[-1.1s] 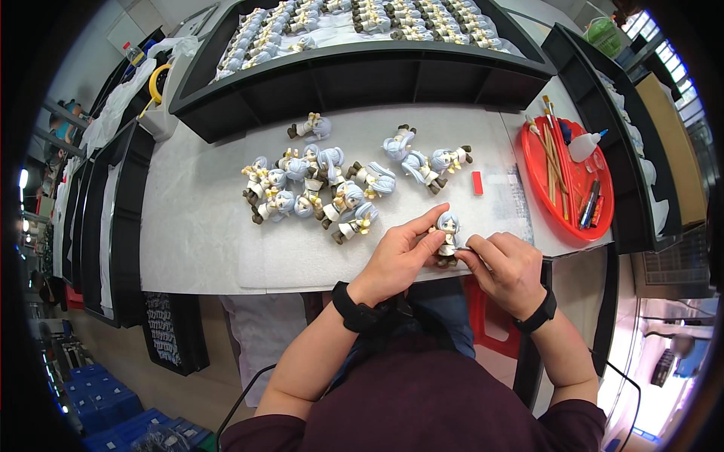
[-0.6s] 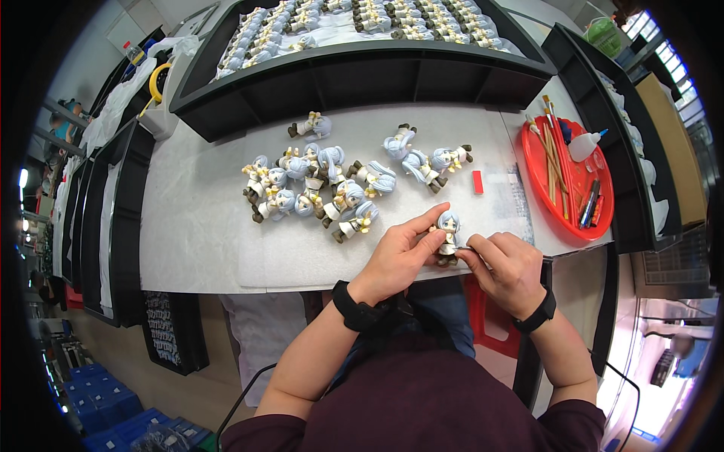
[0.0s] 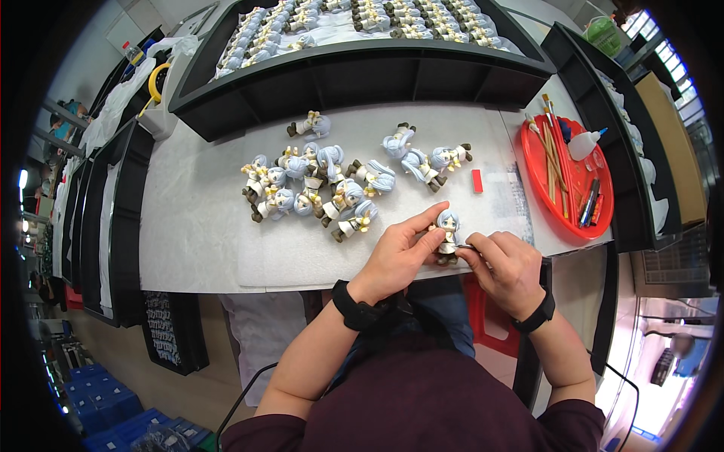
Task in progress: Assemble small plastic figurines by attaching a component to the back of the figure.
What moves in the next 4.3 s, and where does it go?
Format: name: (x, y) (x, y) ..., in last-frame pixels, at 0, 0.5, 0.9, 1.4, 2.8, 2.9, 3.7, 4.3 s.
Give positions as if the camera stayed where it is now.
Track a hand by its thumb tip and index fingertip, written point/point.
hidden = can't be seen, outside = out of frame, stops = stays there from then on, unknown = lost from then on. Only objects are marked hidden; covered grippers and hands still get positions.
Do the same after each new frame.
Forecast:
black craft knife: (468, 246) (483, 266) (510, 185) hidden (514, 196) stops
small red rectangular pad: (477, 181) (477, 181) (477, 181) (478, 174) (479, 240) (480, 239) (481, 244) (482, 246)
left hand: (440, 232)/(447, 206) (440, 231)/(447, 205) (439, 230)/(446, 204) (439, 229)/(446, 203) (452, 252)/(449, 212) stops
right hand: (464, 253)/(476, 243) (472, 270)/(482, 257) (519, 198)/(516, 168) (480, 185)/(486, 176) (479, 245)/(477, 220) (479, 245)/(476, 221) (464, 246)/(480, 234) (467, 240)/(491, 237)

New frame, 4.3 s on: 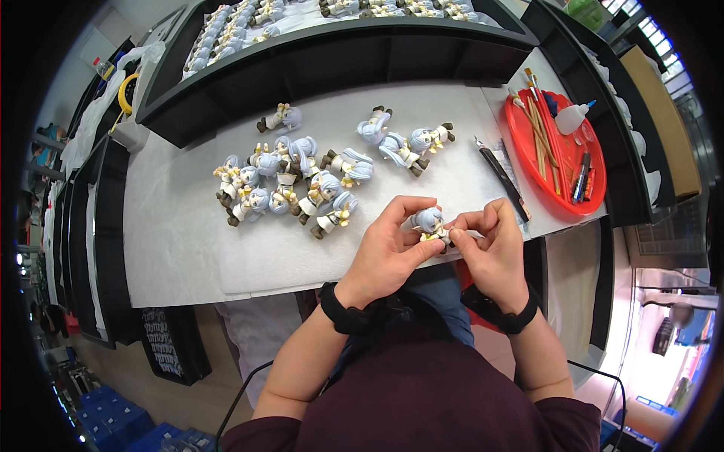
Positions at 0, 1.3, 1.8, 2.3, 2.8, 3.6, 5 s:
black craft knife: (502, 177) (502, 177) (502, 177) (502, 177) (507, 171) (504, 237) (502, 243)
small red rectangular pad: (473, 234) hidden (466, 196) stops
right hand: (456, 231)/(482, 225) (458, 230)/(487, 223) (493, 185)/(512, 167) (463, 231)/(463, 222) (521, 185)/(522, 152) (473, 254)/(469, 239) (466, 254)/(464, 247)

